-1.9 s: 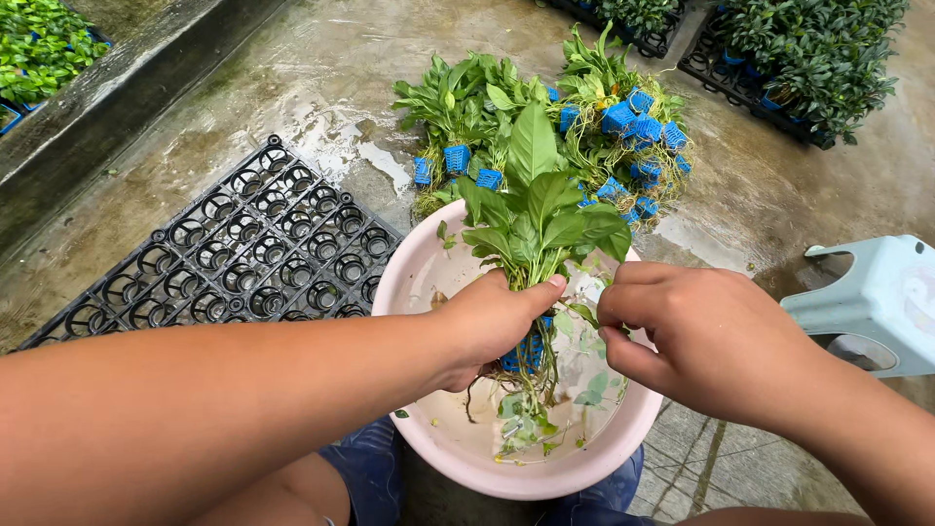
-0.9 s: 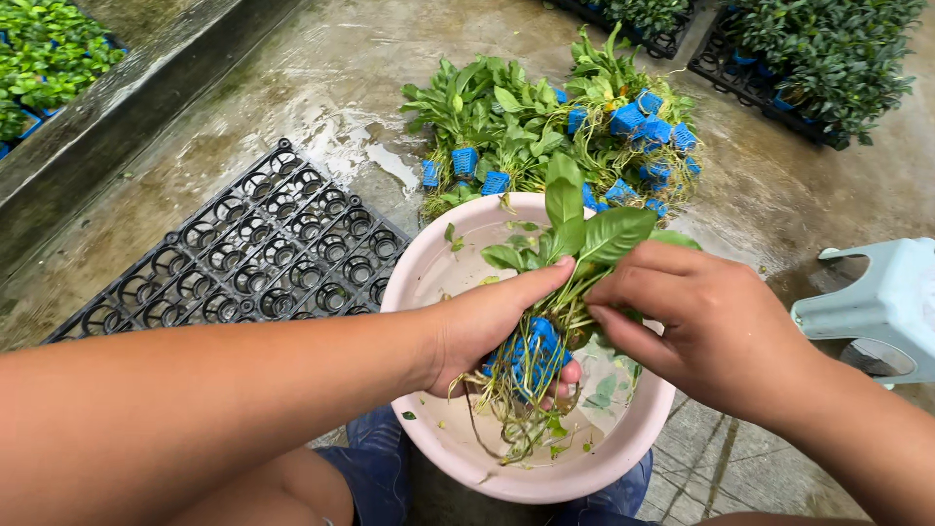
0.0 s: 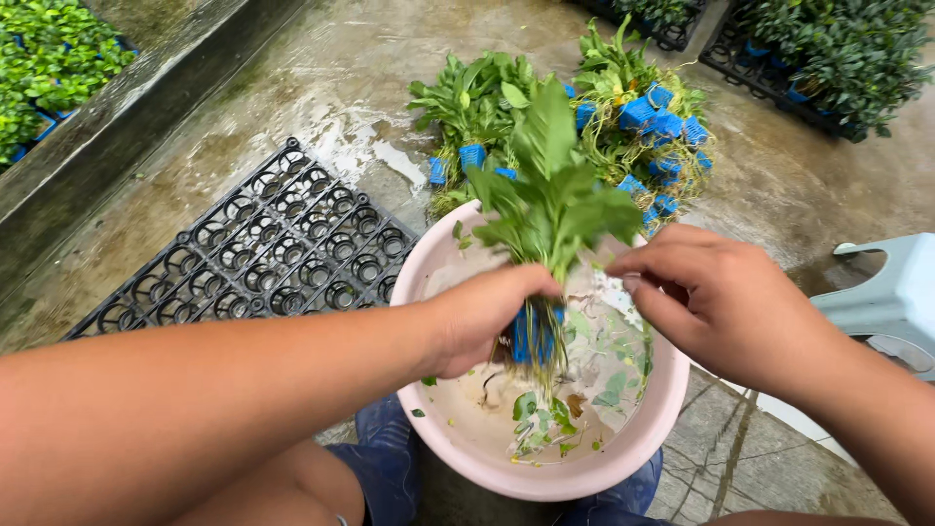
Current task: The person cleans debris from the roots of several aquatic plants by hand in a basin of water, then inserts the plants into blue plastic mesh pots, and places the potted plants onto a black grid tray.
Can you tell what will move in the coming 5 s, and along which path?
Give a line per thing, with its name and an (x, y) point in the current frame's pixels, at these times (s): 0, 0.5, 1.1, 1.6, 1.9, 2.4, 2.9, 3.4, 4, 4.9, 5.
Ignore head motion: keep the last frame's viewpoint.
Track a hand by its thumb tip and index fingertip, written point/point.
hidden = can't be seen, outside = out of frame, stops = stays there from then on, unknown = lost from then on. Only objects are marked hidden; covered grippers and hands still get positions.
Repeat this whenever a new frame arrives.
leafy green aquatic plant in blue mesh pot: (545, 245) (565, 275) (571, 268) (478, 218) (543, 227) (527, 235) (583, 277) (591, 269) (522, 262) (580, 265) (580, 264)
left hand: (552, 288)/(553, 299) (562, 312)/(584, 315) (576, 293)/(578, 298) (501, 243)/(499, 256) (546, 257)/(551, 275) (542, 282)/(540, 270) (590, 323)/(588, 310) (596, 317)/(587, 306) (540, 284)/(541, 299) (573, 307)/(573, 302) (572, 308)/(572, 303)
right hand: (619, 293)/(602, 279) (607, 299)/(607, 276) (606, 312)/(609, 310) (592, 350)/(596, 343) (596, 313)/(584, 299) (599, 332)/(615, 334) (608, 293)/(590, 272) (599, 299)/(597, 280) (624, 268)/(618, 269) (592, 296)/(593, 272) (588, 299)/(590, 282)

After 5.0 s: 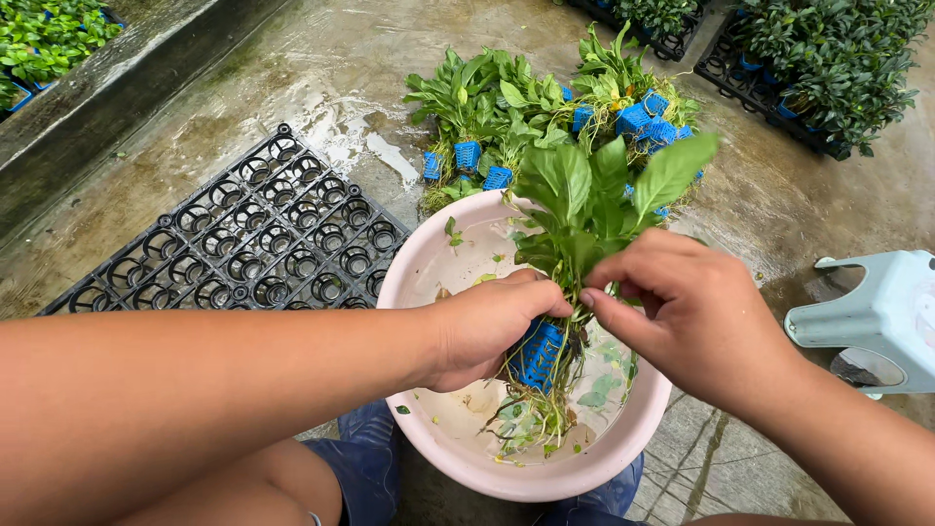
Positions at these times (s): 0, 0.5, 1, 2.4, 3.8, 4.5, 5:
leafy green aquatic plant in blue mesh pot: (573, 263) (572, 260) (499, 257) (561, 264) (581, 258) (580, 256) (588, 254)
left hand: (563, 307)/(562, 302) (564, 305)/(561, 303) (508, 283)/(499, 287) (579, 351)/(556, 291) (594, 353)/(568, 287) (593, 349)/(570, 285) (600, 358)/(576, 283)
right hand: (580, 299)/(582, 282) (584, 305)/(593, 304) (584, 329)/(565, 305) (589, 323)/(565, 301) (597, 323)/(596, 321) (588, 316)/(581, 303) (598, 308)/(600, 311)

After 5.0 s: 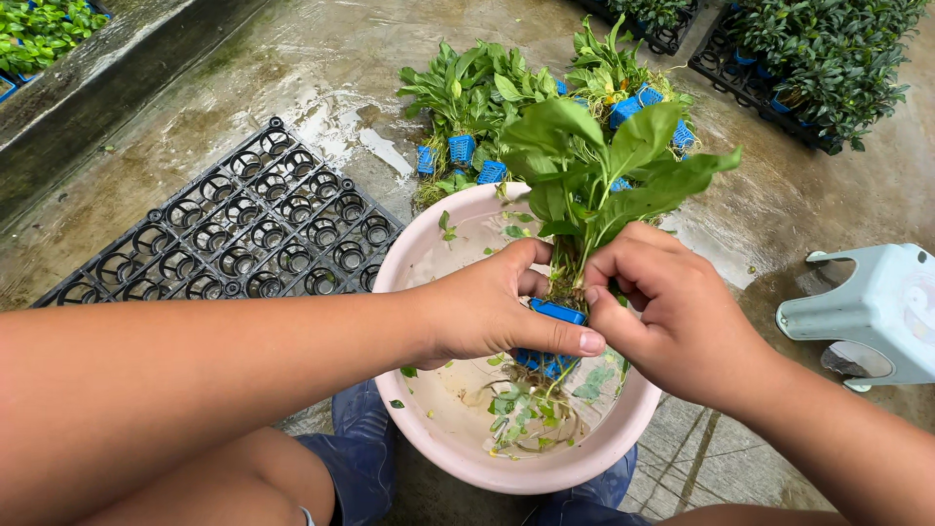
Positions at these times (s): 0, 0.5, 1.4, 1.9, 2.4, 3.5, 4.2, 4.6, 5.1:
leafy green aquatic plant in blue mesh pot: (580, 241) (533, 235) (556, 247) (559, 247) (582, 272) (576, 267) (558, 251) (532, 259) (548, 258)
left hand: (590, 343)/(568, 272) (550, 301)/(538, 275) (561, 312)/(560, 284) (566, 335)/(562, 295) (562, 368)/(559, 296) (558, 365)/(546, 277) (541, 342)/(533, 263) (526, 302)/(514, 294) (519, 299)/(514, 308)
right hand: (589, 295)/(591, 298) (585, 336)/(566, 318) (592, 304)/(577, 298) (578, 319)/(561, 316) (578, 306)/(563, 284) (564, 331)/(568, 307) (566, 328)/(575, 303) (596, 360)/(572, 330) (577, 321)/(567, 298)

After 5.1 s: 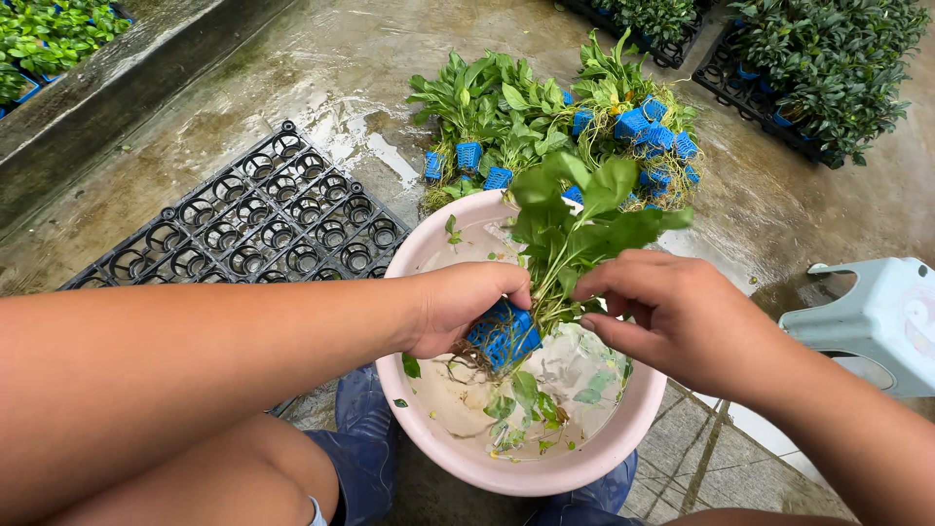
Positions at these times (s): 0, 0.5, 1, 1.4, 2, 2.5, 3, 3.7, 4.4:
leafy green aquatic plant in blue mesh pot: (552, 263) (550, 269) (545, 277) (530, 263) (532, 255) (539, 251) (531, 245) (534, 248) (522, 245)
left hand: (523, 302)/(518, 311) (544, 319)/(536, 324) (531, 313)/(551, 333) (542, 305)/(558, 310) (549, 288)/(560, 308) (554, 285)/(566, 299) (544, 279)/(556, 282) (571, 292)/(571, 288) (552, 281)/(532, 278)
right hand: (580, 324)/(571, 302) (583, 307)/(575, 296) (579, 325)/(553, 304) (562, 325)/(556, 317) (557, 317)/(556, 312) (562, 306)/(562, 317) (563, 315)/(561, 330) (564, 321)/(566, 325) (590, 364)/(597, 361)

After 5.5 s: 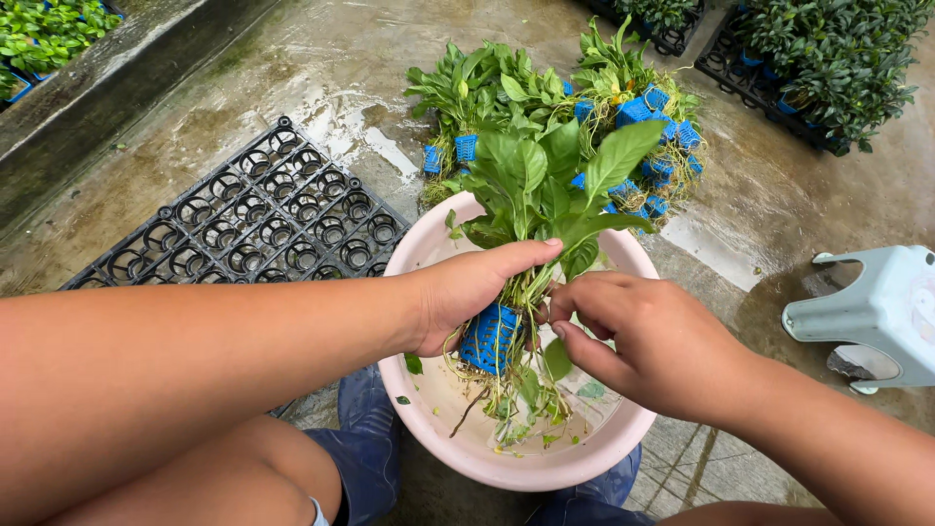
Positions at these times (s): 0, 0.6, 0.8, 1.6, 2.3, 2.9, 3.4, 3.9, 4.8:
leafy green aquatic plant in blue mesh pot: (526, 248) (535, 250) (527, 244) (536, 264) (545, 252) (547, 256) (545, 250) (525, 244) (553, 252)
left hand: (557, 248)/(568, 296) (562, 249)/(570, 299) (557, 243)/(570, 277) (549, 307)/(560, 309) (537, 275)/(558, 294) (550, 255)/(563, 296) (547, 254)/(571, 264) (557, 280)/(551, 273) (543, 261)/(560, 300)
right hand: (559, 331)/(553, 327) (552, 325)/(551, 316) (555, 328)/(556, 326) (578, 314)/(544, 289) (576, 313)/(558, 301) (557, 306)/(560, 277) (558, 293)/(563, 293) (573, 304)/(577, 304) (572, 299)/(570, 279)

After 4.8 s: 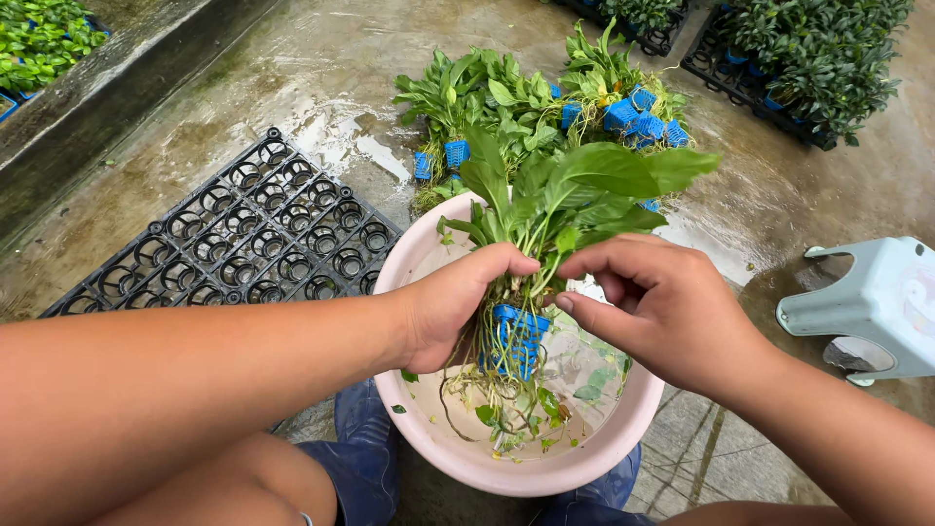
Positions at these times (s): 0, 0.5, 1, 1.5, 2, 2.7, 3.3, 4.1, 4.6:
leafy green aquatic plant in blue mesh pot: (541, 256) (542, 264) (541, 251) (536, 247) (513, 229) (454, 174) (524, 253) (198, 454) (212, 463)
left hand: (531, 265)/(550, 303) (541, 279)/(558, 319) (541, 261)/(550, 302) (524, 259)/(539, 293) (527, 256)/(519, 259) (477, 212)/(471, 223) (499, 293)/(487, 276) (193, 518)/(185, 518) (217, 514)/(188, 479)
right hand: (560, 302)/(558, 282) (551, 307)/(550, 307) (563, 333)/(568, 332) (577, 301)/(594, 290) (573, 317)/(584, 328) (575, 361)/(569, 321) (465, 308)/(491, 300) (142, 465)/(188, 420) (201, 457)/(216, 416)

